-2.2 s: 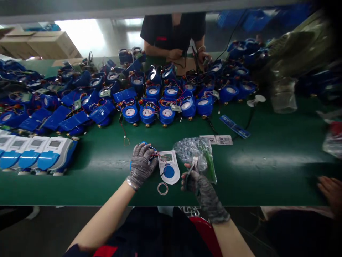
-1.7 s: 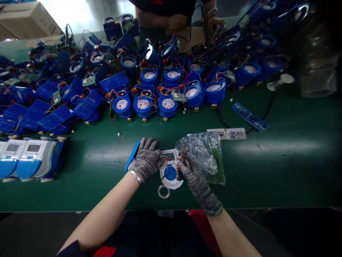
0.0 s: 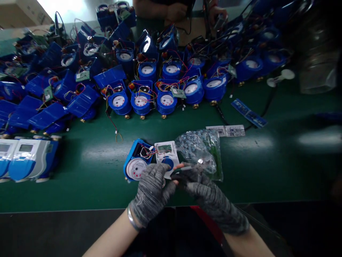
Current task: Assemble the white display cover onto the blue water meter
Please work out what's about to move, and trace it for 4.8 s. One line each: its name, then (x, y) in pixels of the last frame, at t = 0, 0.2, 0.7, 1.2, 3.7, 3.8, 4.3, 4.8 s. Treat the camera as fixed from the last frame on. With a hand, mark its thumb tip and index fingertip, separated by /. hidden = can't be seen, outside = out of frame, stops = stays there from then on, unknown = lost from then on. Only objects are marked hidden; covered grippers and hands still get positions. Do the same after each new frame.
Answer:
blue water meter: (138, 161) (138, 161) (138, 159) (138, 157) (145, 157) (146, 157) (149, 161) (149, 153)
metal cutting pliers: (190, 168) (183, 171) (194, 155) (174, 162) (207, 166) (208, 165) (209, 165) (196, 160)
left hand: (172, 175)/(169, 162) (172, 183)/(173, 171) (166, 155)/(162, 145) (165, 152)/(164, 150) (172, 154)/(168, 151) (172, 153)/(169, 151) (162, 151)/(163, 147) (165, 156)/(168, 152)
right hand: (182, 180)/(177, 169) (176, 189)/(170, 171) (189, 169)/(186, 156) (174, 167)/(178, 155) (209, 167)/(200, 169) (209, 168)/(200, 170) (202, 170)/(196, 164) (192, 167)/(185, 162)

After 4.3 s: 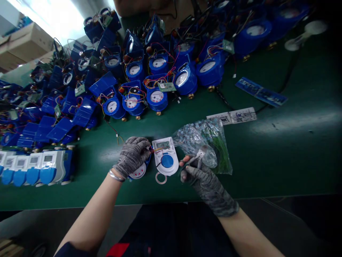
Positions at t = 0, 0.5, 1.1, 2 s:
blue water meter: (138, 161) (133, 155) (135, 154) (129, 159)
white display cover: (166, 156) (160, 153) (162, 161) (169, 163)
metal cutting pliers: (196, 160) (182, 157) (164, 159) (171, 153)
left hand: (149, 150)/(149, 146) (148, 156)/(150, 151) (145, 161)/(148, 156) (153, 153)/(153, 151)
right hand: (187, 166)/(184, 160) (176, 165)/(172, 159) (161, 165)/(155, 154) (164, 157)/(162, 147)

